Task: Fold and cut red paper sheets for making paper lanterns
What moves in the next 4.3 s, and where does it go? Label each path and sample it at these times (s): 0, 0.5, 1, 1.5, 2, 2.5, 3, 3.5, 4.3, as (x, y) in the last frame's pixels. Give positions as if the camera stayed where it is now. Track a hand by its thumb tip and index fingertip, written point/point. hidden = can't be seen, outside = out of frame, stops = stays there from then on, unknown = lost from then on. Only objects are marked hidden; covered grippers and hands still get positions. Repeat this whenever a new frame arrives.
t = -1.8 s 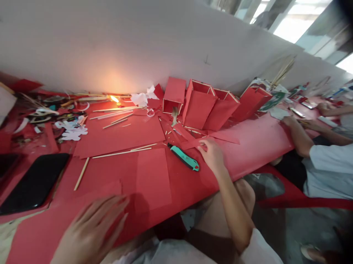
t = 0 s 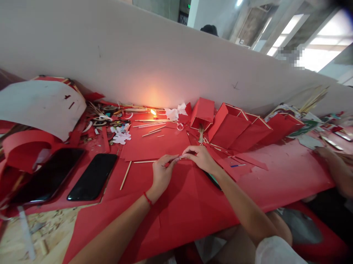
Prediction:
bundle of thin bamboo sticks: (153, 128) (153, 128) (153, 128) (153, 128) (153, 128) (153, 126) (153, 128) (151, 133) (158, 116)
short glue stick with burnt tip: (177, 158) (191, 149) (188, 153) (191, 151) (194, 150) stops
left hand: (179, 157)/(180, 158) (178, 155)/(178, 162) (184, 161)/(183, 170) (179, 160)/(183, 165) (180, 163)/(179, 175) (183, 164)/(179, 177) (184, 166)/(180, 178) (186, 168)/(184, 180) (187, 170)/(184, 182)
right hand: (183, 155)/(182, 157) (193, 148)/(189, 150) (186, 162)/(187, 161) (183, 140)/(181, 137) (162, 127)/(162, 122) (162, 126)/(162, 122) (166, 125)/(165, 124) (161, 137)/(157, 127) (154, 116)/(152, 117)

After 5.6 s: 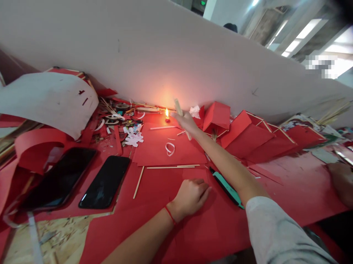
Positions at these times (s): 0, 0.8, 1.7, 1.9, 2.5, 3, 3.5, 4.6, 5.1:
bundle of thin bamboo sticks: (183, 120) (163, 136) (170, 138) stops
short glue stick with burnt tip: (208, 157) (208, 157) (208, 157) (208, 157) (214, 143) (177, 99) (175, 112) (177, 114) (180, 114)
left hand: (210, 188)/(204, 196) (212, 192)/(205, 198) (209, 186)/(204, 191) (207, 185)/(206, 187) (210, 199)/(203, 202) (208, 202)/(200, 203) stops
right hand: (170, 115)/(178, 121) (175, 137)/(169, 137) (229, 144)/(229, 143) (235, 166)/(237, 165) (214, 145)/(216, 147) (174, 101)/(173, 102) (172, 109)/(175, 108) (175, 112)/(177, 111) unknown

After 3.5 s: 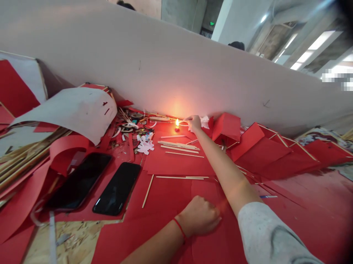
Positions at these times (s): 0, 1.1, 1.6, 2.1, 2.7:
short glue stick with burnt tip: (185, 121) (186, 123) (190, 124) (195, 125) (217, 182)
left hand: (219, 219)/(210, 219) (219, 220)/(210, 219) (219, 219)/(210, 219) (218, 216)/(210, 214) outside

